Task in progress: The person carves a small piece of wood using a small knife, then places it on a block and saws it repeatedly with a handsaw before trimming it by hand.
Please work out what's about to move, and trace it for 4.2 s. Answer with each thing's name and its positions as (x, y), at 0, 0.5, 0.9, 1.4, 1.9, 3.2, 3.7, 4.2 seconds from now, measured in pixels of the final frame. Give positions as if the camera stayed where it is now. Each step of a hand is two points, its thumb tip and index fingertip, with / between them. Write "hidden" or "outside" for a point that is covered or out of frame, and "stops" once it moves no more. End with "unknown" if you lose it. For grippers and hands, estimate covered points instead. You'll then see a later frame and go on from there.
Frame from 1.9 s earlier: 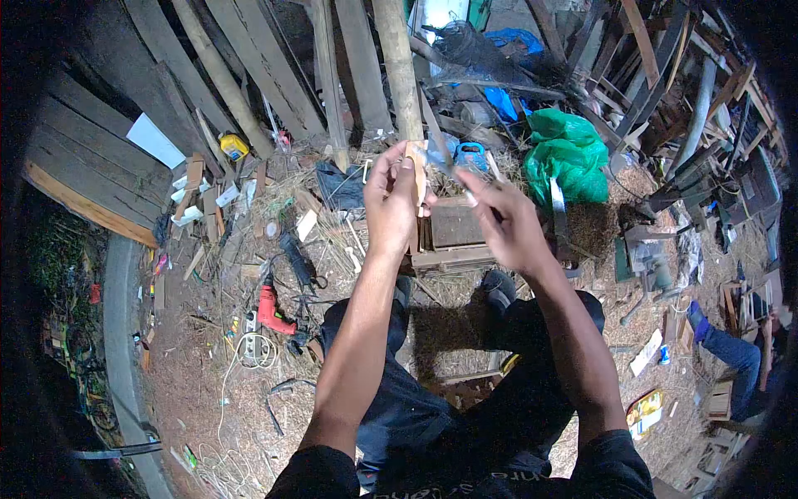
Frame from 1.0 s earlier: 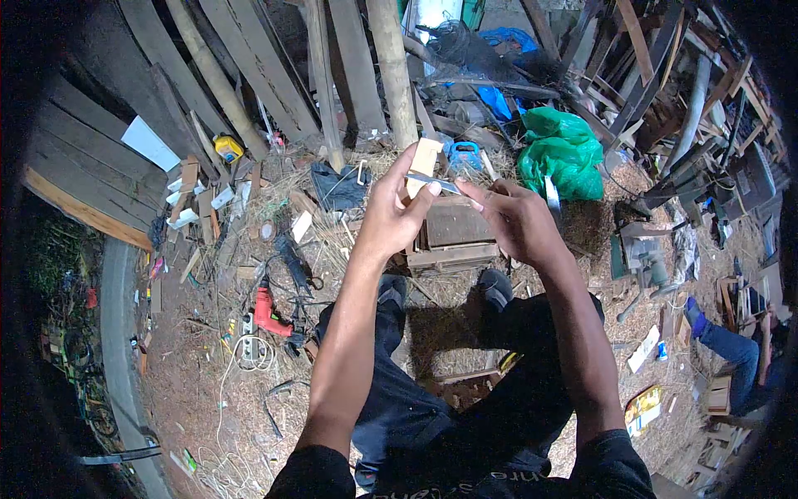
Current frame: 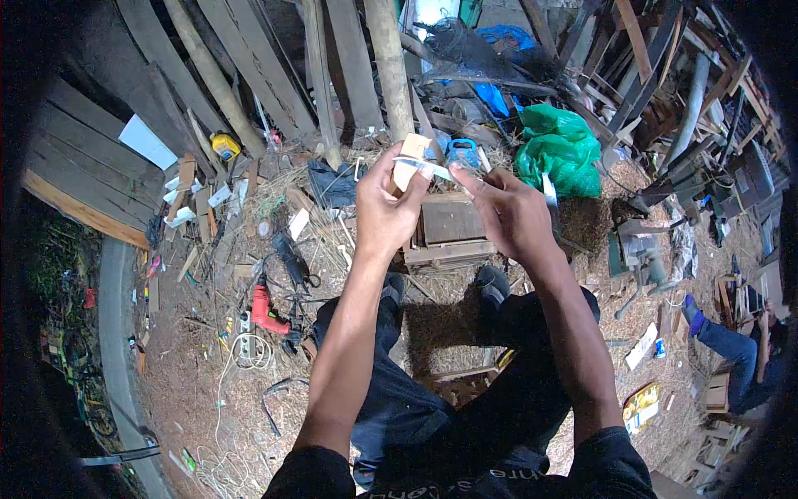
left hand: (426, 169)/(416, 144) (426, 170)/(411, 138) (433, 181)/(415, 133) (437, 170)/(422, 138) (426, 177)/(424, 143) (414, 180)/(424, 148) (427, 166)/(432, 168) (430, 165)/(427, 153)

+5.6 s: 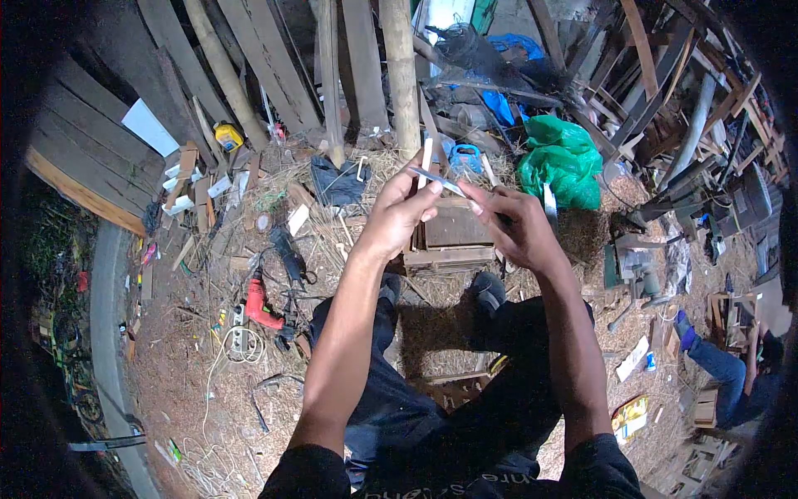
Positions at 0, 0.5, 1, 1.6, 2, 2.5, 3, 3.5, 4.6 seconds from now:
small pale wood piece: (425, 166) (428, 169) (427, 174) (428, 170) (415, 165) (421, 178) (427, 176) (439, 186) (435, 184)
small black-handled knife: (449, 186) (452, 185) (457, 177) (469, 166) (473, 154) (450, 187) (437, 186) (454, 180) (448, 188)
left hand: (435, 185)/(433, 152) (442, 185)/(430, 150) (446, 180)/(438, 161) (425, 174)/(436, 152) (424, 165)/(416, 147) (413, 170)/(426, 150) (417, 168)/(430, 148) (429, 177)/(445, 163) (427, 178)/(438, 159)
right hand: (482, 214)/(469, 186) (492, 209)/(473, 183) (492, 205)/(469, 176) (492, 197)/(483, 169) (493, 187)/(488, 163) (476, 214)/(467, 189) (470, 214)/(454, 181) (484, 206)/(471, 179) (474, 208)/(461, 184)

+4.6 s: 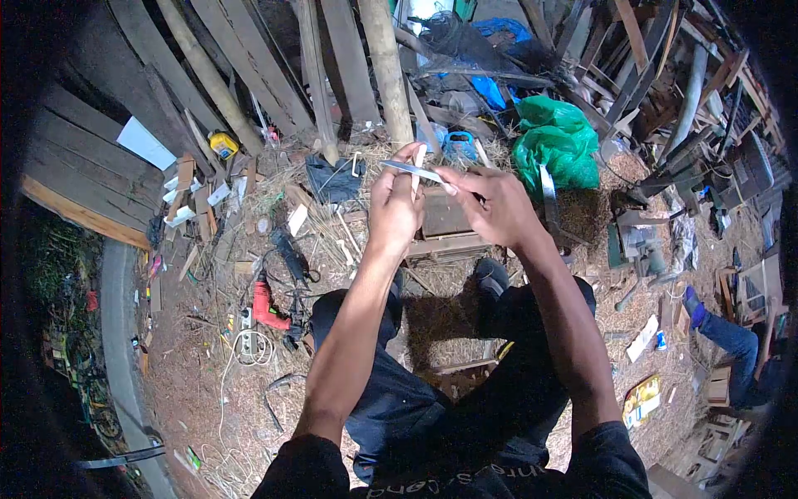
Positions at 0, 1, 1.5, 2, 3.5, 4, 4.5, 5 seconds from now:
small pale wood piece: (416, 172) (428, 167) (430, 169) (439, 175) (453, 184) (452, 184) (426, 178) (439, 183)
small black-handled knife: (429, 175) (434, 182) (432, 183) (446, 182) (447, 181) (454, 185) (461, 178) (448, 181)
left hand: (407, 167)/(418, 147) (417, 157)/(424, 159) (425, 171)/(431, 156) (432, 182)/(433, 167) (442, 176)/(449, 170) (443, 181)/(448, 174) (414, 153)/(429, 140) (434, 163)/(443, 145)
right hand: (457, 193)/(442, 170) (454, 190)/(464, 191) (450, 187)/(453, 186) (456, 183)/(462, 184) (467, 180)/(470, 183) (471, 188)/(473, 187) (475, 184)/(482, 190) (466, 183)/(469, 185)

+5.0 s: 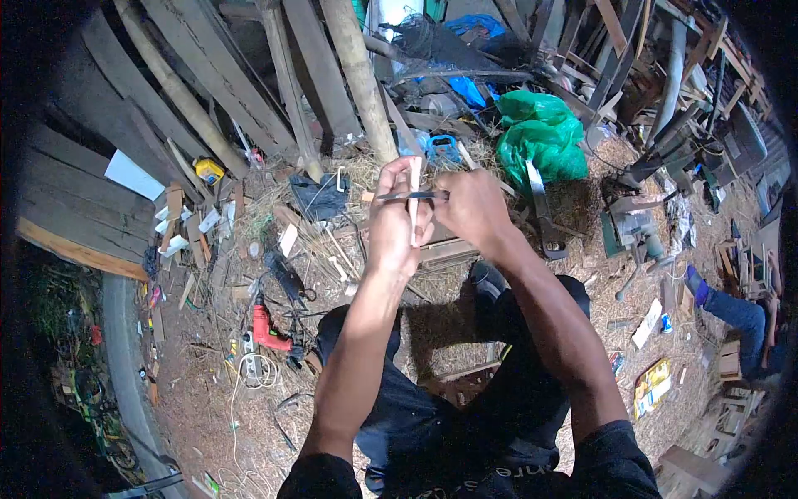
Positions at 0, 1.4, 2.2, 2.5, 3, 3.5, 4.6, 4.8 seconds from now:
small pale wood piece: (414, 200) (404, 179) (427, 188) (378, 170) (411, 177) (386, 170) (396, 173) (399, 169)
small black-handled knife: (425, 195) (418, 195) (434, 177) (457, 138) (462, 138) (489, 136) (465, 139) (464, 140)
left hand: (407, 180)/(414, 160) (390, 172)/(400, 163) (412, 185)/(414, 174) (364, 166)/(370, 158) (397, 171)/(402, 167) (371, 161)/(389, 165) (388, 163)/(386, 157) (388, 165)/(380, 152)
right hand: (444, 195)/(448, 196) (433, 198)/(438, 198) (445, 174)/(450, 178) (436, 164)/(448, 178) (422, 177)/(425, 158) (446, 162)/(445, 175) (444, 178)/(447, 182) (443, 179)/(446, 182)

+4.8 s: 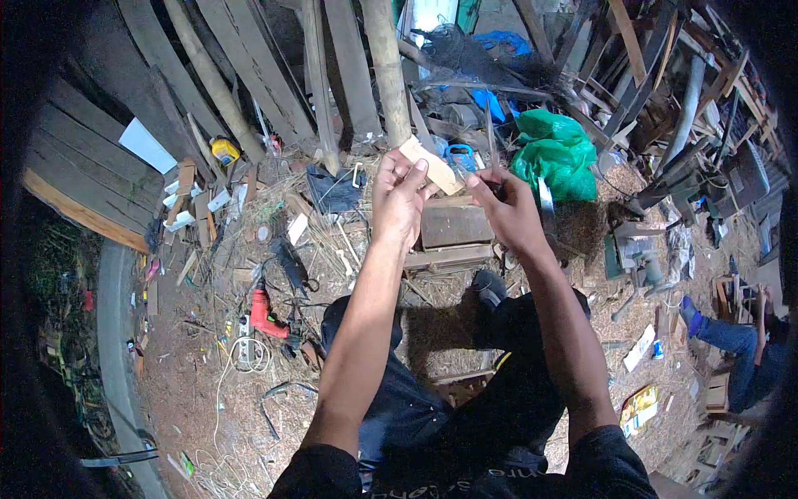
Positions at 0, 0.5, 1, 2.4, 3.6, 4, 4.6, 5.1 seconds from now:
small pale wood piece: (431, 166) (433, 168) (453, 165) (458, 162) stops
small black-handled knife: (493, 147) (494, 148) (525, 144) (531, 142) (544, 145) stops
left hand: (422, 161)/(415, 148) (424, 163)/(413, 148) (421, 162)/(425, 158) (426, 161)/(426, 161) (420, 160)/(426, 162) (419, 162)/(424, 161) (417, 158)/(422, 162) (428, 160)/(428, 162)
right hand: (470, 181)/(471, 185) (464, 184)/(465, 182) (493, 164)/(488, 166) (503, 158)/(494, 164) (510, 154)/(501, 153) (507, 157)/(500, 151) (503, 159)/(495, 159) (508, 157)/(500, 158)

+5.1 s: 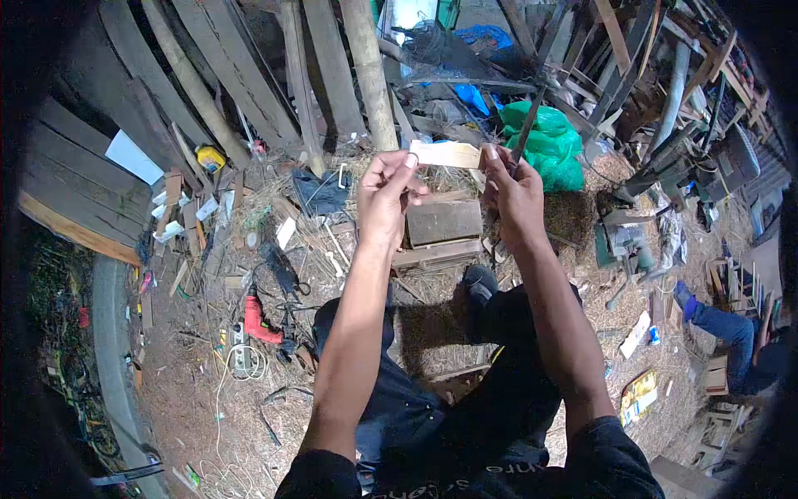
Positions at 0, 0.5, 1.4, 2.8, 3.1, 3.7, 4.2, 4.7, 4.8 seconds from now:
small pale wood piece: (445, 155) (439, 160) (421, 164) (414, 216) (418, 207) (517, 215) (521, 223) (515, 201) (487, 190)
small black-handled knife: (524, 135) (509, 137) (500, 139) (442, 202) (445, 197) (456, 204) stops
handsaw: (535, 194) (535, 194) (535, 194) (535, 194) (535, 194) (542, 199) (538, 215) (539, 197) (542, 194)
left hand: (409, 158)/(410, 159) (397, 161)/(399, 160) (394, 157)/(400, 151) (414, 216)/(408, 209) (423, 210)/(416, 204) (517, 216)/(511, 217) (522, 224)/(523, 227) (512, 203)/(511, 203) (487, 192)/(483, 192)
right hand: (491, 150)/(482, 152) (479, 153)/(475, 165) (463, 164)/(458, 163) (451, 225)/(454, 213) (455, 217)/(458, 212) (545, 238)/(547, 236) (536, 261)/(538, 254) (532, 239)/(543, 237) (535, 229)/(547, 230)

